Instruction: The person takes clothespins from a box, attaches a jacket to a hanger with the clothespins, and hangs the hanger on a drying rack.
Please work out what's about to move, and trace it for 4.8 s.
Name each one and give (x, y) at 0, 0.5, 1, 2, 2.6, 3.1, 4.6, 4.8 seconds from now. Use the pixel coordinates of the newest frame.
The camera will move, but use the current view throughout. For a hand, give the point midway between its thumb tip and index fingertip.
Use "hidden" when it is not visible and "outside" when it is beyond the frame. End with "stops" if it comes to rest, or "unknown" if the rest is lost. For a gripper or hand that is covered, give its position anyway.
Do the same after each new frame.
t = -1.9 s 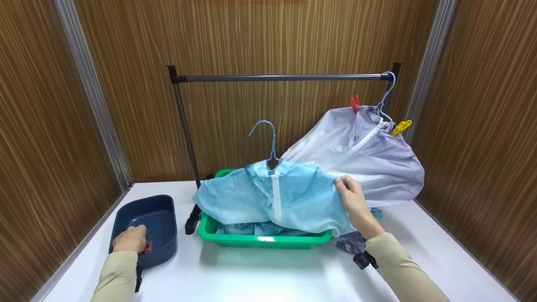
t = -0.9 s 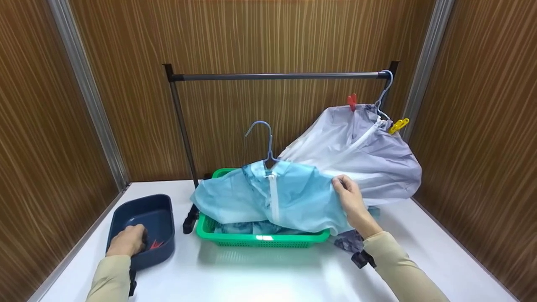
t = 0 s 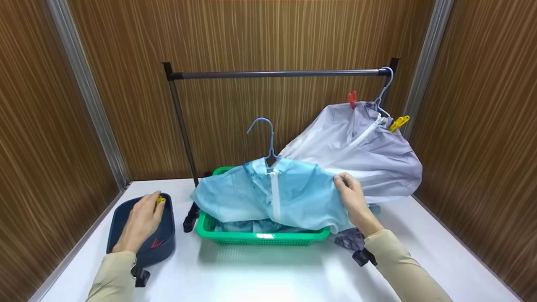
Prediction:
yellow clothespin: (160, 200) (186, 191) (217, 173) (261, 158) (286, 155) (297, 157) (303, 158) (303, 158)
left hand: (168, 195) (193, 183) (221, 169) (264, 153) (293, 152) (303, 154) (290, 154) (282, 158)

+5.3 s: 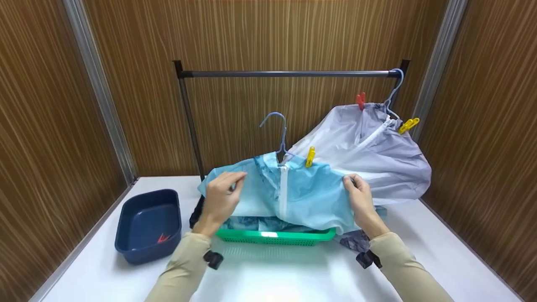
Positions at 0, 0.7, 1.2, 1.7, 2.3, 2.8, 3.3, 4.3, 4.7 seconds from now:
red clothespin: (163, 238) (163, 238) (163, 238) (163, 238) (165, 234) hidden hidden hidden (184, 177)
left hand: (251, 174) (197, 200) (172, 220) (160, 233) (171, 231) (169, 229) (161, 225) (174, 188) (190, 175)

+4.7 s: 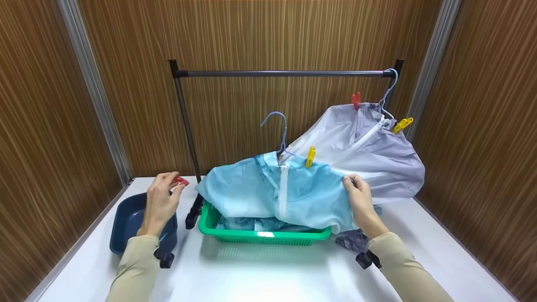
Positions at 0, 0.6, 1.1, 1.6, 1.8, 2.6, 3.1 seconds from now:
light blue jacket: (285, 194) (285, 194) (285, 194) (284, 196) (285, 196) (293, 178) hidden
blue hanger: (284, 148) (284, 149) (282, 150) (278, 154) (278, 153) (307, 126) hidden
yellow clothespin: (310, 157) (310, 157) (310, 157) (310, 157) (310, 157) (332, 139) hidden
red clothespin: (180, 180) (211, 165) (233, 163) (235, 166) (235, 164) (263, 128) hidden
left hand: (186, 177) (215, 163) (237, 162) (241, 161) (240, 158) (227, 216) unknown
right hand: (347, 177) (347, 177) (346, 177) (346, 177) (346, 178) (365, 167) unknown

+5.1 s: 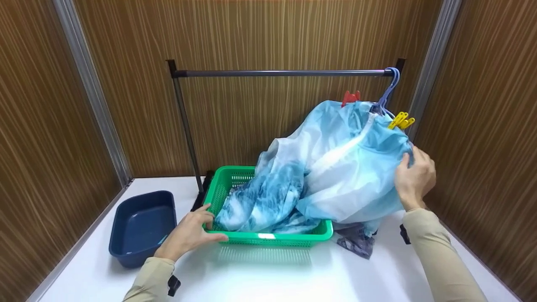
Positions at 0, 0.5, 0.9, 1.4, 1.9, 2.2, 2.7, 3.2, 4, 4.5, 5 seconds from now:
light blue jacket: (333, 168) (335, 166) (335, 166) (335, 166) (336, 165) (340, 165) (344, 164) (343, 164) (355, 162) (366, 162) (367, 163)
right hand: (411, 147) (356, 156) (304, 171) (258, 200) (264, 209) (279, 205) (295, 208) (292, 205) (307, 156) (342, 157) (328, 172)

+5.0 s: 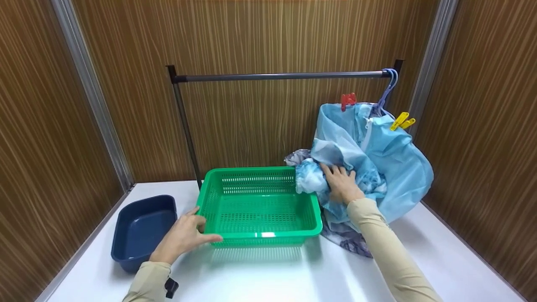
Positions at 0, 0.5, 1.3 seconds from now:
right hand: (329, 174) (324, 178) (322, 193)

